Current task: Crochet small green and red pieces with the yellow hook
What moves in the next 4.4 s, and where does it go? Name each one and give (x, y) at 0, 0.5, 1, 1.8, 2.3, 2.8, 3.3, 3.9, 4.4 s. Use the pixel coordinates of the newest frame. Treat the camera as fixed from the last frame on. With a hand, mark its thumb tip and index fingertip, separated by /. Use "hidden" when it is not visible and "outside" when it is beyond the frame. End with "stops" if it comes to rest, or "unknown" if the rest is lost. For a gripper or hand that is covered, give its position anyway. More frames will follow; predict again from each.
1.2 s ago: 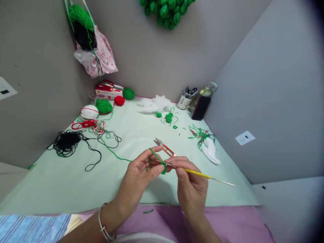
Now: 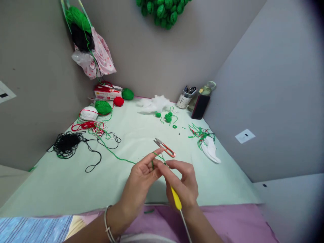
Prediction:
yellow crochet hook: (175, 196) (199, 164) (193, 165) (194, 168) (202, 166) (198, 169) (198, 170) (182, 191) (196, 162)
small green crochet piece with working yarn: (165, 164) (159, 167) (166, 168) (162, 168) (157, 164) (157, 164) (158, 165) (163, 174) (160, 169)
left hand: (167, 164)/(164, 149) (162, 163)/(165, 154) (169, 169)/(165, 147) (168, 162)/(165, 153) (161, 157)/(161, 156) (161, 158)/(161, 159) (163, 159)/(162, 162) (168, 164)/(164, 148) (166, 162)/(164, 147)
right hand: (167, 170)/(159, 164) (189, 161)/(181, 165) (179, 161)/(171, 161) (175, 161)/(170, 160) (187, 160)/(180, 159) (180, 163)/(174, 162) (179, 163)/(172, 163) (168, 171)/(162, 163) (188, 160)/(180, 163)

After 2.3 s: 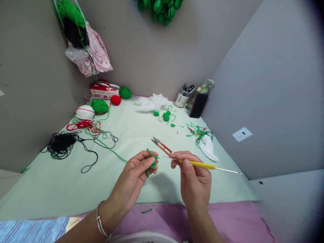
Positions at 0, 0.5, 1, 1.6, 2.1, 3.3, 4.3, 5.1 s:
yellow crochet hook: (198, 165) (195, 169) (194, 169) (179, 191) (193, 161) (199, 173) (196, 165) (193, 176)
small green crochet piece with working yarn: (153, 164) (154, 164) (154, 165) (160, 174) (157, 169) (160, 167) (159, 166) (162, 168)
left hand: (157, 156)/(157, 155) (157, 157)/(158, 158) (160, 158)/(159, 161) (165, 164)/(161, 147) (162, 162)/(161, 146) (162, 166)/(160, 146) (161, 164)/(162, 150) (164, 167)/(160, 146)
right hand: (183, 159)/(176, 159) (177, 163)/(170, 162) (176, 162)/(168, 163) (165, 170)/(159, 162) (185, 159)/(176, 162) (181, 168)/(171, 167) (184, 161)/(175, 164) (171, 167)/(163, 165)

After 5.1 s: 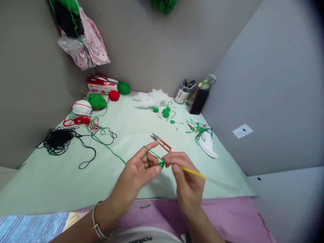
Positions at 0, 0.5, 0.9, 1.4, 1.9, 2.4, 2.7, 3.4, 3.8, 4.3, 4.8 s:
yellow crochet hook: (193, 173) (192, 158) (193, 181) (193, 158) (188, 186) (186, 176) (198, 173) (180, 187) (188, 157) (196, 164) (191, 182)
small green crochet piece with working yarn: (161, 165) (160, 164) (161, 163) (159, 164) (159, 164) (159, 166) (155, 163) (159, 171) (159, 163) (157, 165) (166, 166)
left hand: (163, 164)/(159, 143) (161, 163)/(158, 144) (162, 161)/(159, 143) (160, 162)/(158, 144) (161, 161)/(162, 147) (163, 158)/(161, 144) (160, 156)/(162, 147) (165, 160)/(165, 149) (162, 159)/(160, 141) (161, 161)/(160, 143) (169, 166)/(164, 144)
right hand: (170, 164)/(162, 162) (184, 155)/(173, 158) (171, 164)/(165, 162) (184, 157)/(172, 160) (170, 170)/(162, 164) (167, 166)/(159, 162) (179, 165)/(172, 162) (167, 169)/(159, 163) (179, 155)/(172, 160) (184, 158)/(177, 160) (172, 165)/(165, 161)

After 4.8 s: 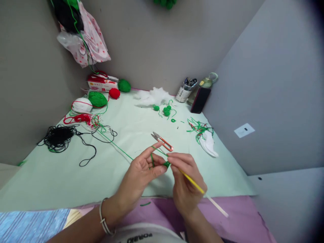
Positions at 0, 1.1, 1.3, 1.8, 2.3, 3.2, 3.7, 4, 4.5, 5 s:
yellow crochet hook: (192, 181) (199, 163) (199, 182) (188, 186) (182, 178) (194, 159) (192, 158) (195, 161) (199, 192) (203, 178)
small green crochet piece with working yarn: (167, 165) (162, 164) (161, 163) (159, 162) (158, 159) (160, 161) (162, 163) (161, 166) (161, 165) (162, 163)
left hand: (170, 165)/(164, 143) (160, 164)/(161, 144) (160, 161)/(159, 144) (161, 159)/(162, 145) (162, 157)/(161, 143) (161, 156)/(160, 140) (161, 160)/(161, 143) (160, 161)/(160, 145) (158, 161)/(157, 146) (161, 161)/(158, 144)
right hand: (172, 164)/(166, 160) (183, 161)/(173, 164) (175, 170)/(166, 168) (168, 170)/(161, 164) (164, 166)/(158, 161) (179, 156)/(171, 158) (180, 154)/(173, 157) (183, 159)/(173, 162) (177, 175)/(167, 172) (179, 168)/(170, 166)

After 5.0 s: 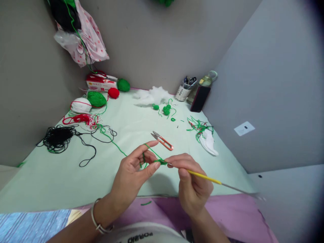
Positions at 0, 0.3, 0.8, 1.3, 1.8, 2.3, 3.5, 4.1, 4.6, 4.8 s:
yellow crochet hook: (204, 177) (172, 197) (193, 166) (193, 164) (199, 161) (195, 169) (197, 186) (195, 167) (193, 165) (184, 180)
small green crochet piece with working yarn: (162, 163) (161, 162) (164, 163) (163, 161) (156, 157) (164, 160) (162, 161) (164, 161) (164, 161) (163, 164)
left hand: (161, 160)/(158, 143) (163, 161)/(160, 143) (166, 162)/(164, 145) (164, 160)/(164, 145) (161, 155)/(161, 145) (165, 159)/(164, 144) (163, 158)/(161, 143) (166, 159)/(165, 146) stops
right hand: (179, 167)/(171, 166) (164, 172)/(155, 166) (171, 161)/(164, 160) (175, 158)/(169, 158) (184, 156)/(176, 158) (174, 159)/(169, 157) (172, 171)/(164, 165) (172, 161)/(164, 160) (176, 158)/(168, 158) (168, 165)/(161, 158)

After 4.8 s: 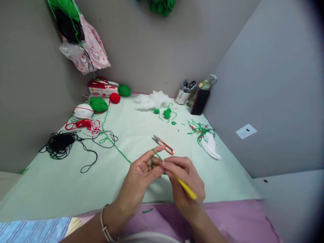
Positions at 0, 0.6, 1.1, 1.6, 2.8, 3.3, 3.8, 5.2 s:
yellow crochet hook: (186, 188) (189, 197) (194, 162) (196, 161) (199, 171) (203, 170) (196, 163) (195, 201)
left hand: (167, 164)/(165, 149) (169, 165)/(163, 145) (164, 161)/(164, 149) (162, 159)/(164, 149) (166, 164)/(164, 148) (163, 160)/(163, 150) (161, 160)/(161, 149) (161, 163)/(158, 148)
right hand: (169, 171)/(162, 165) (172, 172)/(166, 167) (183, 159)/(177, 162) (187, 159)/(178, 163) (180, 165)/(172, 167) (182, 165)/(174, 165) (186, 159)/(178, 161) (174, 180)/(164, 175)

